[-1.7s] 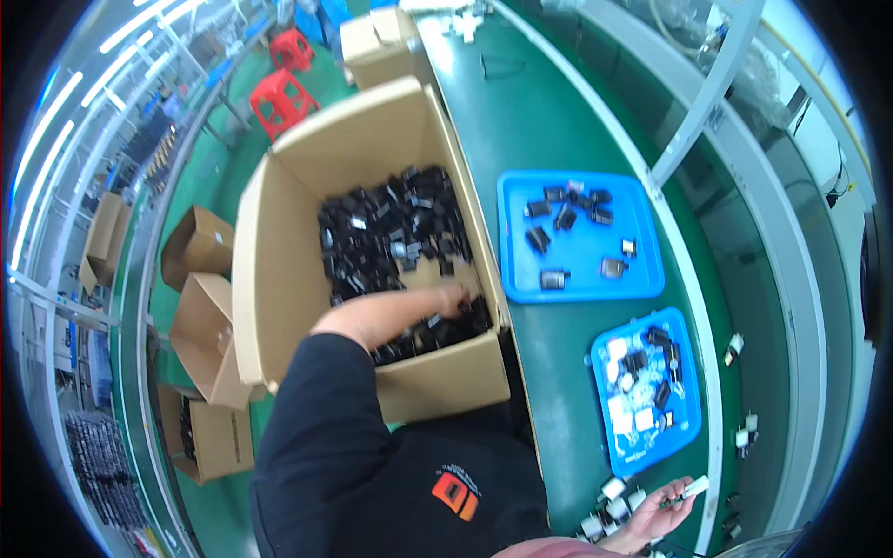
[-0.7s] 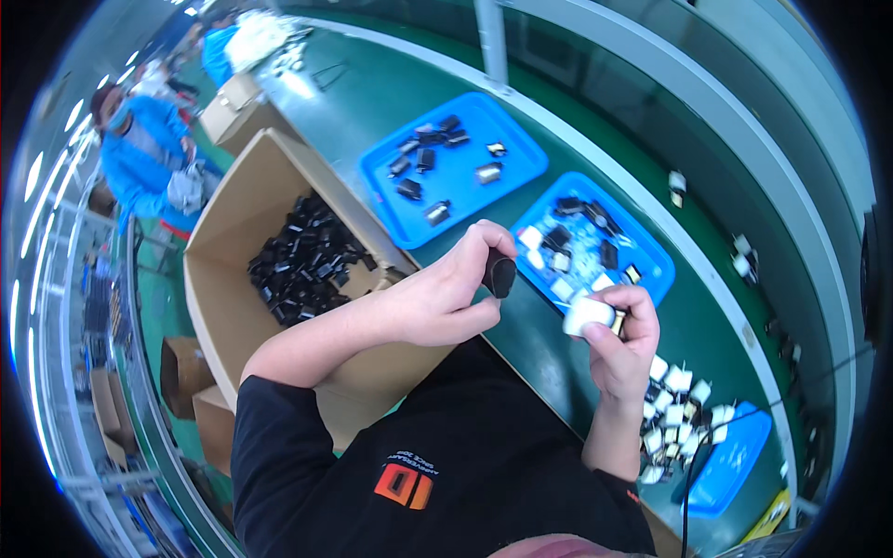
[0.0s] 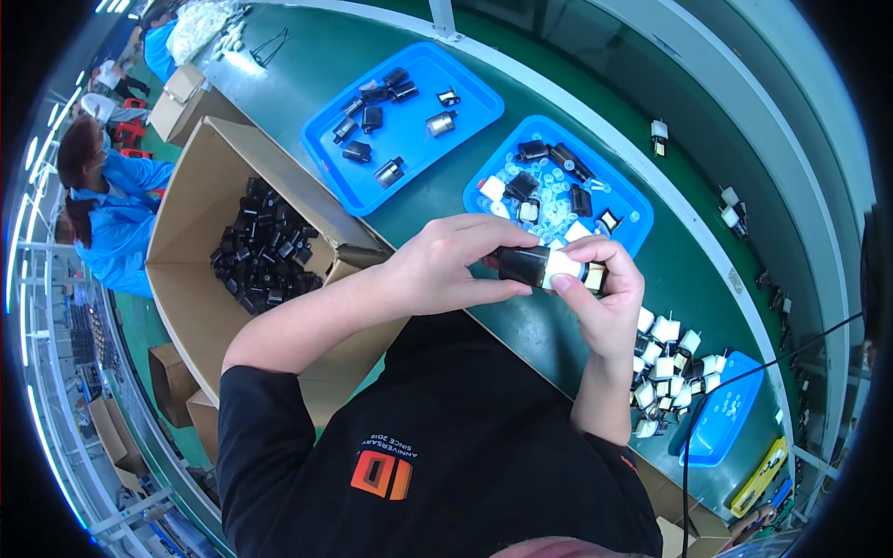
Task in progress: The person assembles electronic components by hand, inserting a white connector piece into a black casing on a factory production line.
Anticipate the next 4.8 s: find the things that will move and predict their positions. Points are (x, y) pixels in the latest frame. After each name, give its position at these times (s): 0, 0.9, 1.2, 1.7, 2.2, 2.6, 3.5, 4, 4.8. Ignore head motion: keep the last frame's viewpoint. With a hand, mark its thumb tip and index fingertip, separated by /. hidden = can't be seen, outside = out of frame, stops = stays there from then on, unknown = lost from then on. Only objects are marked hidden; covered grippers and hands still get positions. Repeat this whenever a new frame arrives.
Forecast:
black plastic casing: (522, 265) (527, 270) (570, 292) (575, 297) (578, 301) (568, 273) (570, 263) (609, 206) (754, 241)
white connector piece with battery: (659, 135) (659, 135) (659, 135) (659, 135) (659, 135) (659, 135) (659, 135) (659, 135) (697, 186)
left hand: (515, 289)/(532, 240) (522, 292)/(543, 244) (562, 318)/(589, 257) (565, 321)/(597, 268) (565, 320)/(598, 271) (546, 290)/(586, 241) (556, 298)/(548, 223) (511, 275)/(513, 167) (338, 256)/(329, 239)
right hand: (556, 277)/(572, 257) (553, 278)/(561, 249) (582, 276)/(568, 246) (590, 276)/(567, 260) (594, 282)/(570, 261) (574, 296)/(562, 220) (583, 292)/(556, 231) (589, 232)/(597, 179) (697, 188)/(704, 179)

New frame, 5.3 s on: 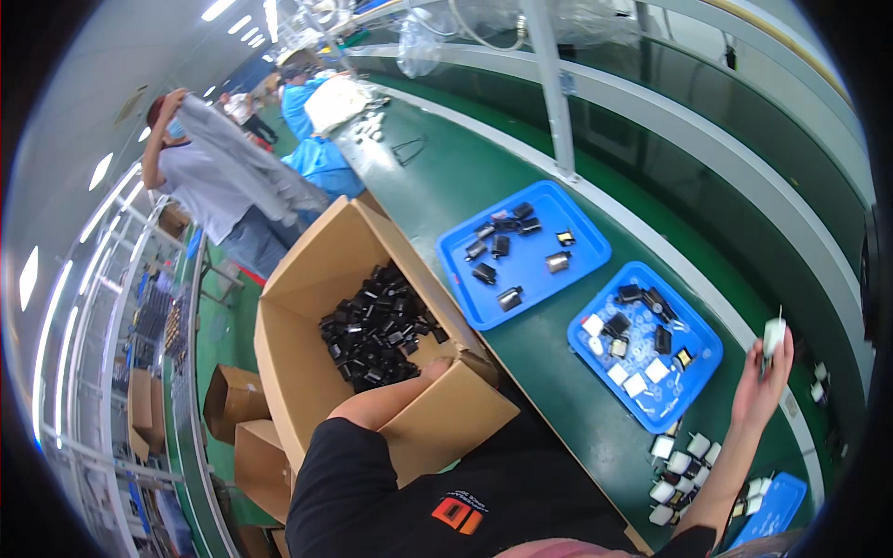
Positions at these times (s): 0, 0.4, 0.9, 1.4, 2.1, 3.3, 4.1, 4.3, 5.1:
black plastic casing: hidden (414, 335) (481, 354) (612, 389) (616, 390) (620, 385) (770, 371) stops
white connector piece with battery: (772, 342) (700, 397) (641, 413) (669, 405) (651, 397) hidden hidden hidden hidden
white connector piece with battery: hidden hidden hidden (698, 443) (698, 443) (698, 443) (698, 443) (701, 436) (758, 405)
left hand: (453, 366)/(454, 352) (415, 347)/(419, 338) (474, 363)/(481, 332) (598, 406)/(625, 378) (610, 409)/(630, 374) (616, 408)/(622, 347) (404, 323)/(408, 319) (415, 350)/(419, 345) (389, 308)/(386, 298)
right hand: (780, 347)/(781, 327) (702, 402)/(718, 387) (642, 417)/(660, 398) (646, 411)/(664, 395) (631, 408)/(643, 389) (608, 415)/(627, 363) (756, 391)/(761, 372) (695, 455)/(705, 428) (768, 406)/(763, 399)

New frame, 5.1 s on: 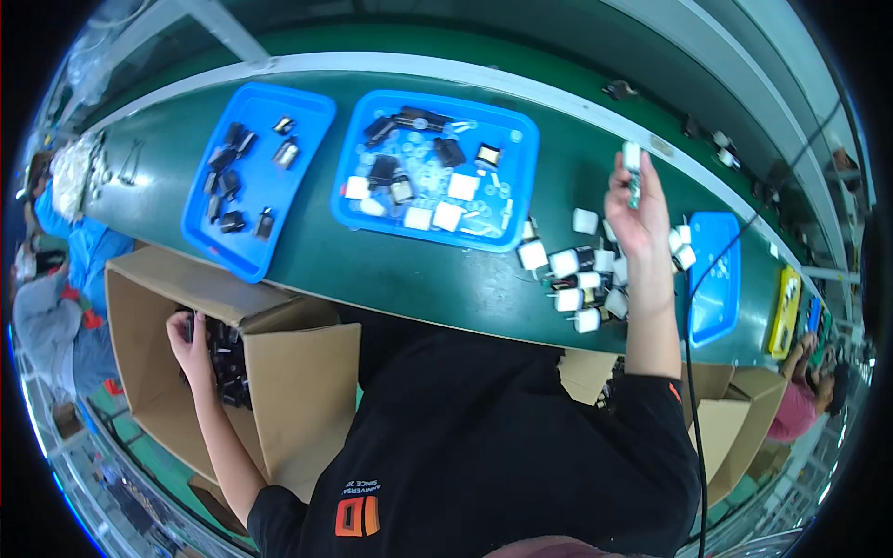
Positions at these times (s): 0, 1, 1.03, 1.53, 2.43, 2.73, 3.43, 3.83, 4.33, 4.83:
black plastic casing: (188, 328) (249, 405) (252, 409) (159, 469) (180, 476) (175, 472) (117, 516) (121, 467) (575, 51) (639, 118)
white connector piece with battery: (632, 167) (445, 290) (443, 290) (436, 280) hidden hidden hidden hidden hidden hidden
left hand: (202, 319)/(194, 313) (387, 293)/(386, 248) (393, 296)/(393, 249) (414, 286)/(414, 243) (460, 310)/(463, 250) (461, 305)/(453, 248) (438, 292)/(442, 224) (457, 286)/(409, 215) (221, 271)/(193, 237) (286, 346)/(286, 338)
right hand: (645, 161)/(633, 156) (473, 283)/(464, 249) (470, 286)/(459, 252) (452, 276)/(446, 248) (482, 246)/(440, 235) (475, 243)/(431, 226) (458, 291)/(433, 204) (455, 292)/(434, 203) (567, 62)/(579, 42) (534, 229)/(552, 203)

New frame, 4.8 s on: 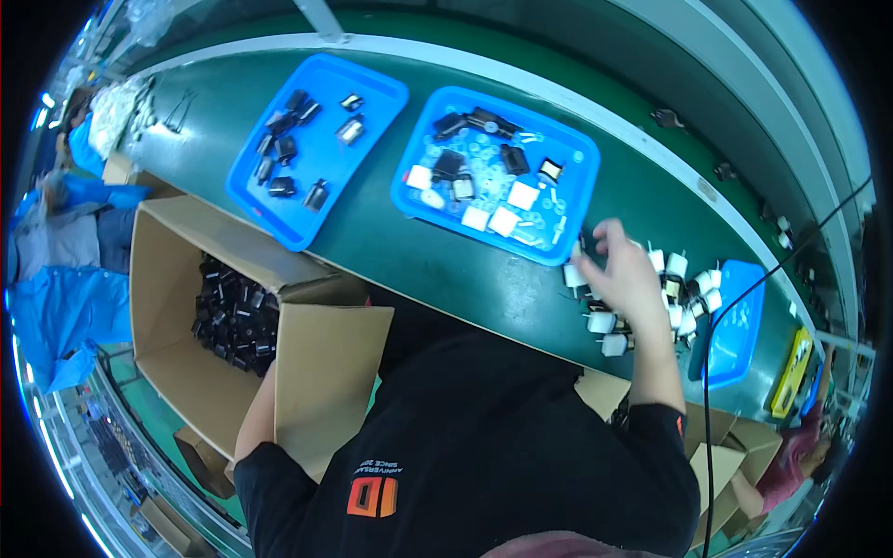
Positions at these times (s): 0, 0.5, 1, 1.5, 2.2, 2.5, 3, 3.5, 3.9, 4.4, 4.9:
black plastic casing: hidden hidden hidden (286, 284) (450, 244) (456, 243) (457, 248) (502, 256) (549, 284) (545, 283) (542, 279)
white connector piece with battery: (575, 271) (610, 259) (601, 258) (593, 257) (520, 248) (521, 235) (510, 239) (527, 246) hidden hidden hidden
left hand: (313, 322)/(314, 315) (340, 286)/(336, 282) (330, 294)/(329, 290) (287, 298)/(269, 265) (451, 270)/(455, 218) (458, 267)/(460, 216) (458, 269)/(462, 221) (488, 300)/(500, 229) (539, 312)/(557, 247) stops
right hand: (584, 253)/(603, 232) (604, 258)/(609, 231) (603, 251)/(612, 233) (598, 265)/(608, 215) (508, 258)/(540, 214) (512, 248)/(546, 205) (500, 253)/(521, 210) (530, 250)/(521, 217) (560, 254)/(529, 237) (557, 259)/(532, 236) (551, 250)/(530, 231)

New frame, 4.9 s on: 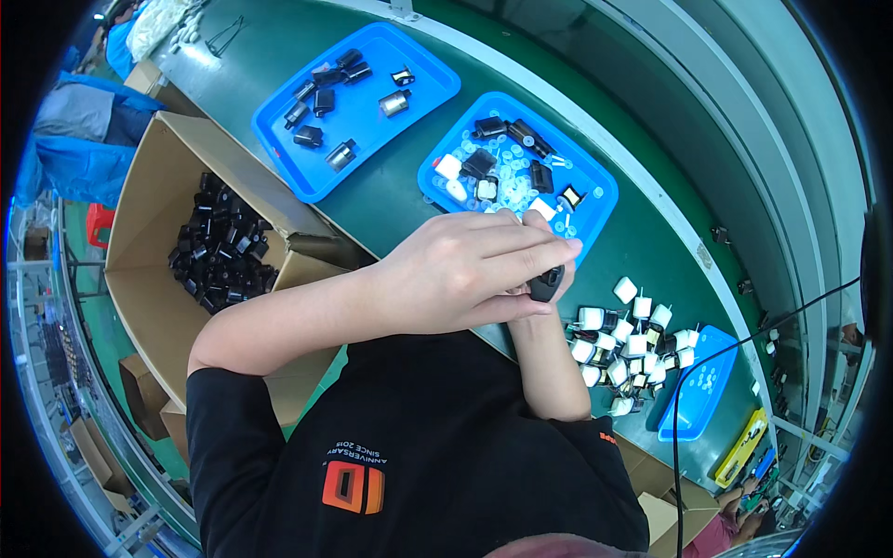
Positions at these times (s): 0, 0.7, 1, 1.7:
black plastic casing: (546, 282) (532, 261) (544, 243) (646, 130)
left hand: (535, 309)/(573, 248) (518, 283)/(559, 230) (525, 281)/(523, 158) (334, 169)/(331, 94)
right hand: (556, 258)/(541, 235) (561, 275)/(556, 215) (539, 285)/(536, 194) (641, 140)/(654, 128)

